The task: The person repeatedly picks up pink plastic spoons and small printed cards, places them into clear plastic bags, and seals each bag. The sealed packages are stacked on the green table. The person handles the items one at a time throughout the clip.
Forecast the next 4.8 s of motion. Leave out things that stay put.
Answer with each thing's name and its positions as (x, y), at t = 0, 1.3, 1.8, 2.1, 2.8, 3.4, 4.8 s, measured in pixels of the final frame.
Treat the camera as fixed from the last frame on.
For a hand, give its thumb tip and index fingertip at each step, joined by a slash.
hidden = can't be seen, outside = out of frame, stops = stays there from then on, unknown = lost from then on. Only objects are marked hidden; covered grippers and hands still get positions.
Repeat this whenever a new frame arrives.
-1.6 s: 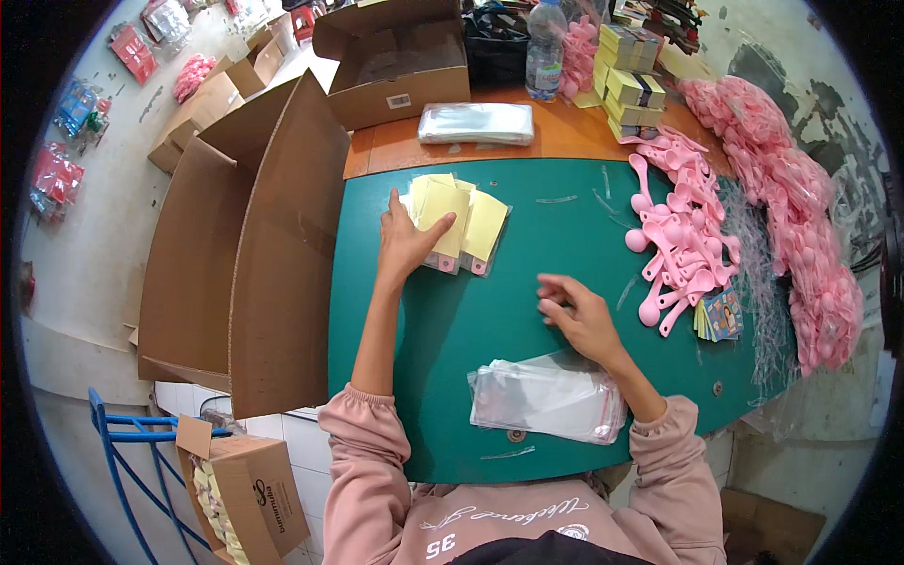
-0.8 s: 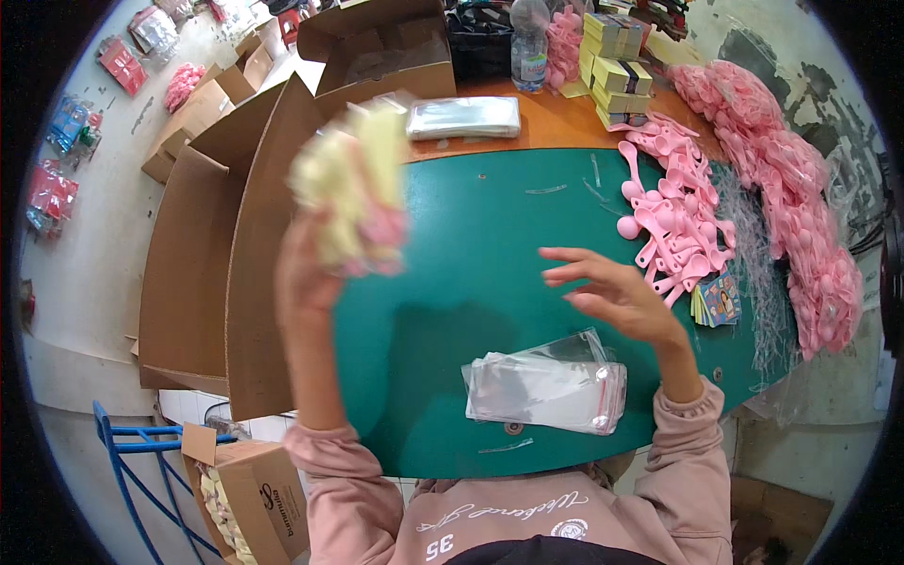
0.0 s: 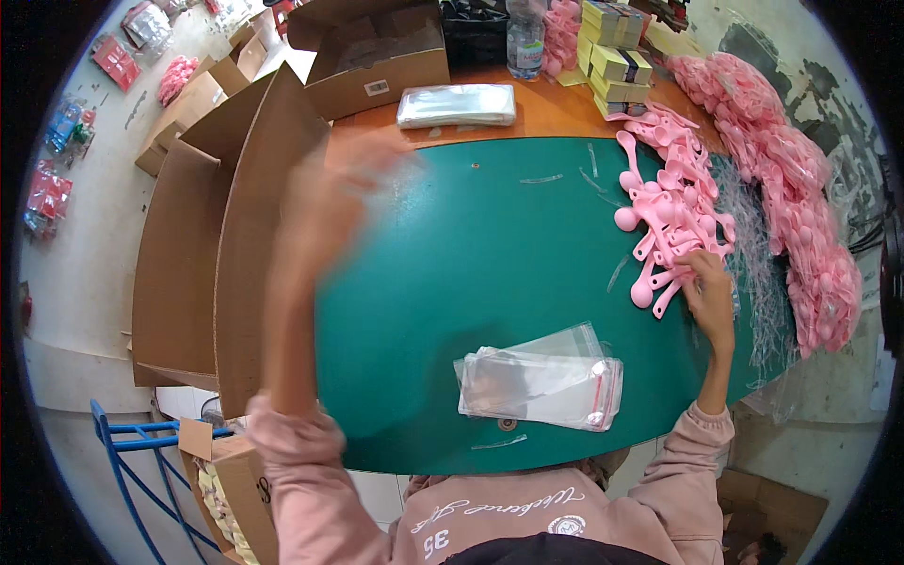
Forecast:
pink plastic spoon: (674, 288) (588, 276) (585, 273) (582, 281) (584, 283) (560, 308) (477, 313)
clear plastic bag: (537, 356) (531, 313) (523, 318) (527, 317) (530, 334) (527, 322) (507, 293)
left hand: (385, 179)/(388, 157) (528, 295)/(526, 290) (526, 293)/(527, 286) (529, 295)/(531, 284) (536, 324)/(538, 311) (540, 307)/(540, 294) (517, 234)/(547, 264)
right hand: (687, 273)/(683, 256) (628, 260)/(622, 254) (634, 262)/(639, 243) (630, 264)/(633, 248) (631, 261)/(634, 248) (607, 272)/(610, 259) (743, 271)/(751, 271)

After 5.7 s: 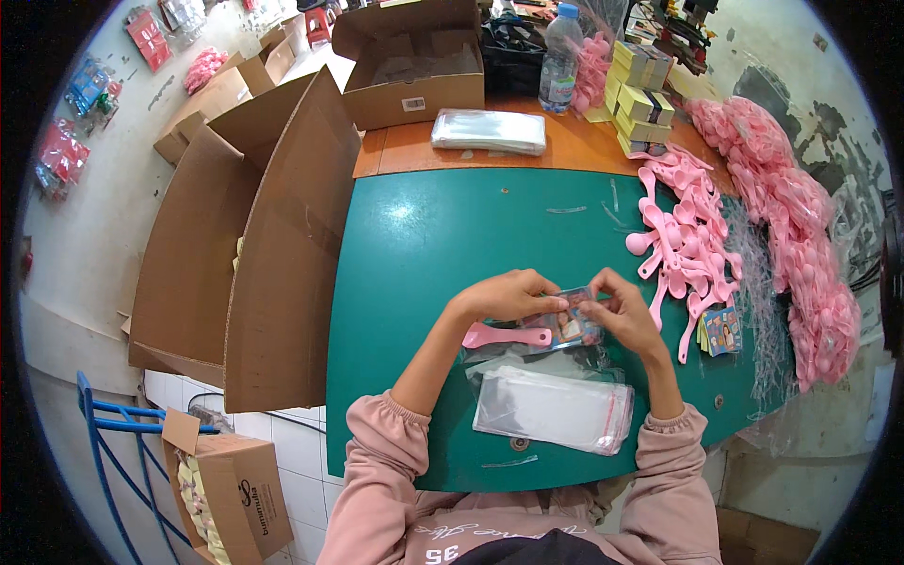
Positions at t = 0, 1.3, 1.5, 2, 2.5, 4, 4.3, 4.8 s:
pink plastic spoon: (506, 336) (523, 319) (522, 309) (549, 298) (534, 293) (536, 299) (533, 306) (550, 289)
clear plastic bag: (530, 329) (535, 310) (532, 296) (549, 287) (531, 273) (526, 275) (525, 278) (538, 282)
printed card with yellow back: (569, 316) (541, 303) (528, 287) (538, 259) (533, 251) (527, 261) (526, 263) (539, 259)
left hand: (568, 304)/(557, 313) (496, 296)/(492, 251) (499, 288)/(493, 245) (506, 282)/(499, 252) (507, 302)/(489, 262) (513, 310)/(489, 265) (510, 305)/(506, 276) (504, 296)/(508, 278)
right hand: (583, 302)/(594, 294) (565, 305)/(574, 306) (557, 280)/(571, 285) (564, 282)/(564, 263) (543, 296)/(543, 268) (519, 333)/(525, 326) (618, 270)/(618, 259) (560, 297)/(562, 284)

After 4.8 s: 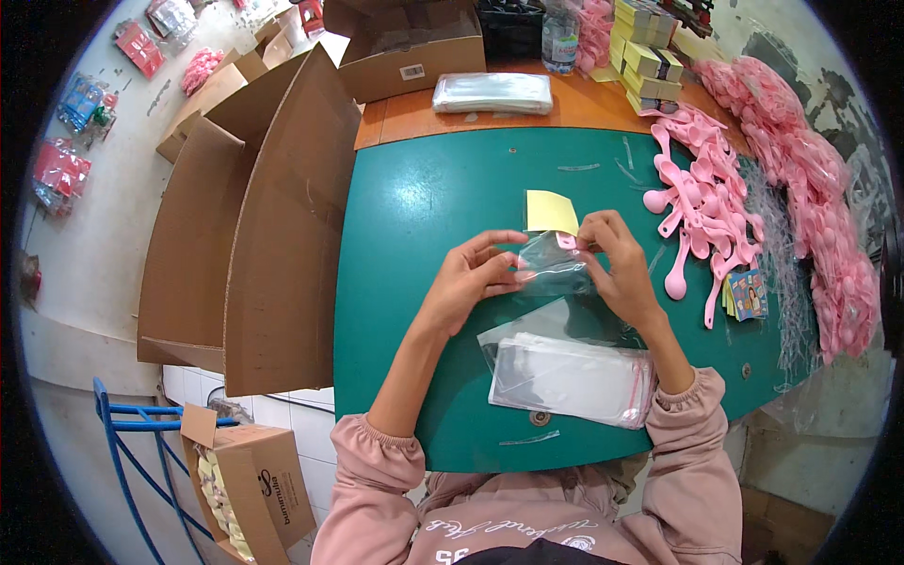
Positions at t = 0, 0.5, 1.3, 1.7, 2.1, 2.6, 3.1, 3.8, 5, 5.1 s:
pink plastic spoon: (565, 240) (550, 257) (550, 257) (433, 210) stops
clear plastic bag: (551, 237) (538, 229) (532, 228) (430, 184) stops
printed card with yellow back: (551, 213) (539, 221) (532, 220) (432, 176) stops
pink plastic spoon: (665, 198) (665, 198) (665, 198) (666, 195) (628, 212) (604, 225) (603, 228) (601, 231) (504, 240) (480, 254)
clear plastic bag: (544, 325) (544, 325) (544, 325) (544, 325) (573, 291) (556, 286) (554, 298) (545, 299) (512, 210) (490, 217)
left hand: (517, 258)/(519, 239) (521, 265)/(515, 262) (519, 268)/(513, 246) (528, 267)/(518, 236) (553, 284)/(552, 269) (546, 267)/(536, 246) (550, 272)/(546, 275) (546, 269)/(548, 267) (448, 168)/(497, 187) (438, 168)/(486, 191)
right hand: (576, 258)/(577, 244) (566, 263)/(571, 256) (565, 250)/(563, 235) (666, 229)/(658, 221) (668, 199)/(667, 184) (652, 203)/(644, 191) (651, 203)/(645, 191) (648, 206)/(643, 195) (776, 223)/(783, 219) (770, 260)/(775, 262)

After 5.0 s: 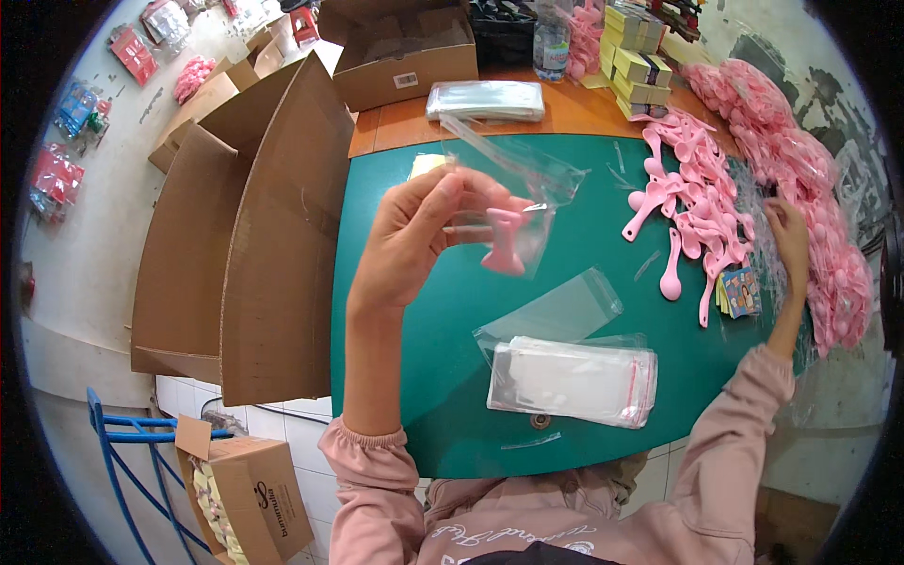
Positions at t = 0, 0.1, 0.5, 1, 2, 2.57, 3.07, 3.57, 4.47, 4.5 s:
pink plastic spoon: (504, 240) (483, 255) (490, 297) (511, 302) (549, 265) (555, 218) (530, 249) (535, 251) stops
clear plastic bag: (514, 209) (499, 215) (520, 268) (531, 282) (557, 255) (558, 220) (520, 231) stops
printed card with yellow back: (742, 291) (742, 291) (749, 281) (649, 202) (552, 243) (545, 203) (520, 206) (523, 209) stops
left hand: (445, 173)/(492, 192) (436, 173)/(483, 196) (515, 219)/(530, 247) (541, 244)/(547, 261) (514, 269)/(507, 239) (498, 231)/(485, 207) (511, 267)/(496, 238) (510, 267)/(507, 247) (519, 272)/(529, 258) (517, 271)/(528, 261)
right hand: (763, 219)/(769, 215) (758, 256)/(764, 257) (768, 266)/(779, 263) (692, 201)/(691, 192) (575, 250)/(588, 245) (569, 223)/(567, 214) (544, 259)/(539, 242) (523, 302)/(527, 283) (657, 199)/(654, 187) (651, 206)/(647, 189)

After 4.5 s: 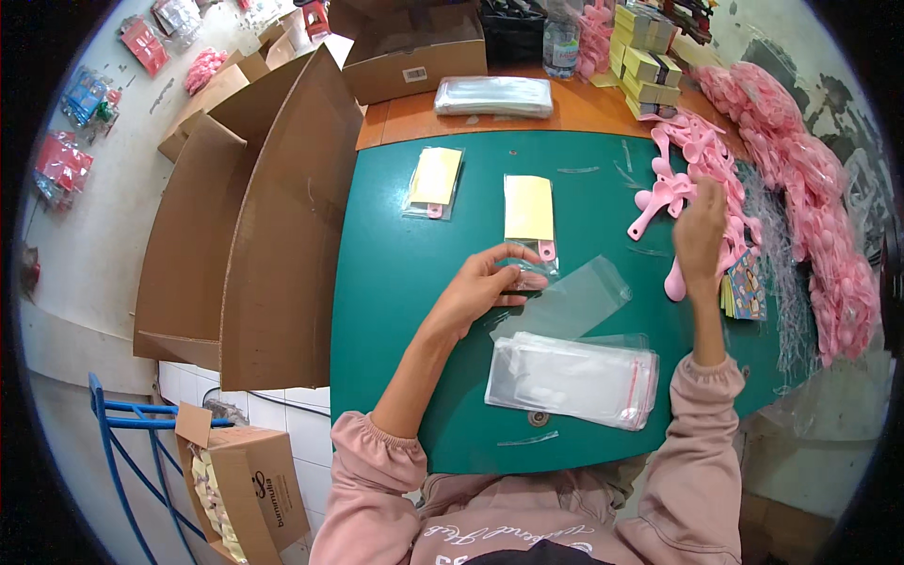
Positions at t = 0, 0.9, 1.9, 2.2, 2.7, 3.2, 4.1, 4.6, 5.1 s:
pink plastic spoon: (547, 249) (558, 249) (542, 255) (447, 217) stops
clear plastic bag: (530, 227) (529, 227) (516, 227) (455, 187) stops
printed card with yellow back: (528, 208) (527, 219) (514, 216) (456, 178) stops
pink plastic spoon: (650, 210) (650, 210) (650, 210) (641, 217) (622, 223) (602, 218) (593, 241) (563, 263) (506, 302)
clear plastic bag: (566, 302) (566, 302) (566, 302) (566, 302) (568, 284) (550, 291) (541, 297) (538, 292) (532, 289)
left hand: (524, 265)/(535, 255) (523, 265)/(509, 268) (507, 258)/(493, 226) (538, 271)/(530, 238) (552, 276)/(551, 278) (556, 274)/(552, 281) (555, 274)/(554, 279) (545, 258)/(558, 277) (535, 246)/(554, 264)
right hand: (661, 205)/(657, 187) (563, 246)/(566, 248) (570, 245)/(560, 225) (643, 227)/(628, 210) (631, 231)/(617, 210) (645, 201)/(630, 184) (633, 204)/(616, 195) (598, 227)/(600, 218) (585, 281)/(551, 266)

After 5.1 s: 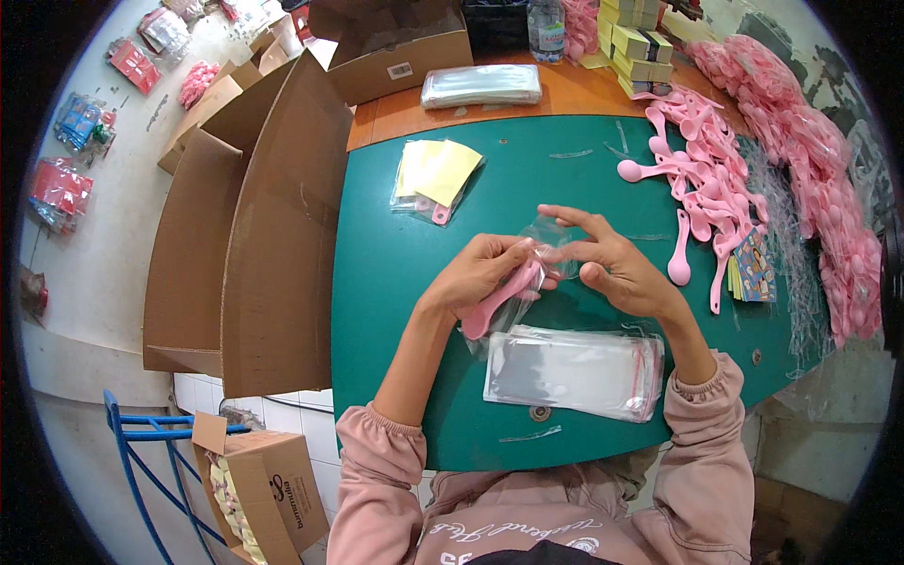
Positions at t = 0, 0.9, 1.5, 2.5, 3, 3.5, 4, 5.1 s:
pink plastic spoon: (500, 297) (492, 287) (494, 291) (536, 265) (552, 256) (555, 254) hidden (552, 260)
clear plastic bag: (517, 282) (516, 267) (520, 280) (551, 256) (535, 245) (546, 242) (545, 234) (543, 242)
printed card with yellow back: (754, 268) (708, 211) (565, 249) (548, 253) (531, 221) (544, 213) stops
left hand: (531, 237)/(552, 254) (521, 227)/(545, 244) (534, 240)/(544, 262) (511, 261)/(526, 215) (512, 221)/(525, 219) (520, 265)/(515, 236) (517, 271)/(517, 245) (517, 263)/(531, 255)
right hand: (581, 271)/(547, 257) (717, 195)/(713, 201) (579, 224)/(578, 227) (581, 251)/(586, 247) (568, 255)/(545, 232) (559, 230)/(553, 208) (528, 301)/(533, 281) (566, 285)/(563, 261)

